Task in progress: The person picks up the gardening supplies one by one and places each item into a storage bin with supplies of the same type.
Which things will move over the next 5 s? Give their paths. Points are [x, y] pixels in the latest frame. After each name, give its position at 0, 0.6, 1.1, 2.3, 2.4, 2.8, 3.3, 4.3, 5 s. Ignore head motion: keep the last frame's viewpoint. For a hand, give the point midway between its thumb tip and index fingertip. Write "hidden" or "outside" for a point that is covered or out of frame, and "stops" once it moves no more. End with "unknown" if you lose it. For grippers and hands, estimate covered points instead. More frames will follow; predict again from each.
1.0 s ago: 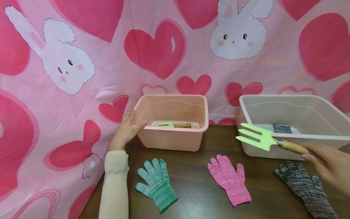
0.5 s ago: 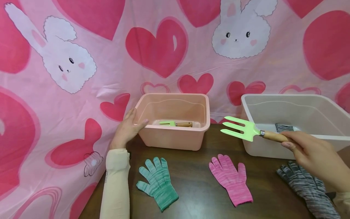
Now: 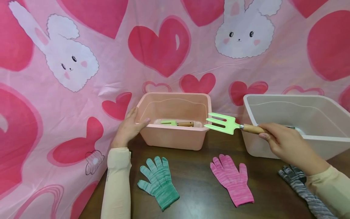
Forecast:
green garden fork with wooden handle: [238, 126] [215, 123] [206, 120] [184, 113] [181, 112] [171, 112] [166, 116] hidden hidden
right hand: [259, 134] [234, 130] [221, 126] [200, 117] [197, 116] [186, 115] [180, 118] [175, 119] [180, 116]

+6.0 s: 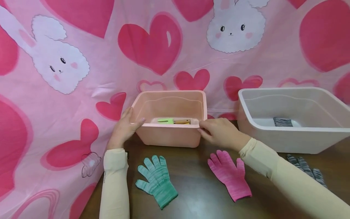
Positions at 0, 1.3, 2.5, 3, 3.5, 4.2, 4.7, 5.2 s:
left hand: [136, 112] [136, 112] [136, 112] [136, 112] [136, 113] [136, 113] [143, 136] [162, 181]
right hand: [200, 134] [249, 162] unknown

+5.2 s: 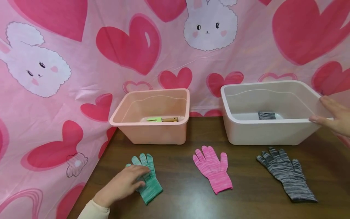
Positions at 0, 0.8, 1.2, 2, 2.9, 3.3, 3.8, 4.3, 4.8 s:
green knit glove: [146, 178] [147, 175] [147, 169] [163, 157] [196, 130] [203, 113] [215, 92] [239, 65] [264, 61]
left hand: [147, 178] [152, 180] [152, 174] [162, 149] [195, 122] [204, 105] [219, 80] [242, 69] [259, 63]

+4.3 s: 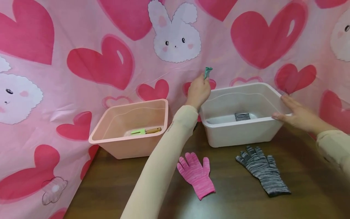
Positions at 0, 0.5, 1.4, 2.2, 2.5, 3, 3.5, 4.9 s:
green knit glove: [207, 73] [228, 68] [221, 120] stops
pink knit glove: [196, 175] [196, 175] [196, 175] [198, 175] [199, 177] [203, 181] [208, 172] [216, 157]
left hand: [209, 77] [224, 70] [232, 131] [209, 182] [206, 181] [208, 175] [212, 162] [216, 145]

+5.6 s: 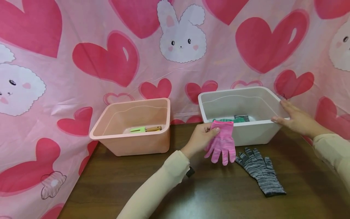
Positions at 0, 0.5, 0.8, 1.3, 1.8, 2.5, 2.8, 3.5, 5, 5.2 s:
pink knit glove: [222, 141] [221, 123] [221, 118] [222, 110] [221, 101] [209, 106] [217, 105] [220, 109] [216, 124] [216, 124]
left hand: [222, 131] [221, 111] [220, 103] [217, 91] [215, 82] [209, 86] [212, 90] [221, 90] [271, 174] [270, 183]

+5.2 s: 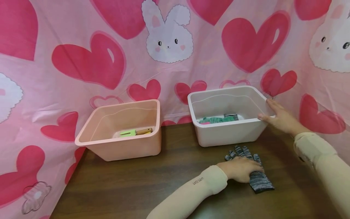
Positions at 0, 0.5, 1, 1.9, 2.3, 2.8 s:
gray and black knit glove: [252, 170] [239, 167] [241, 167] [239, 148] [212, 129] [191, 126]
left hand: [260, 177] [258, 179] [253, 177] [242, 145] [210, 124] [179, 116]

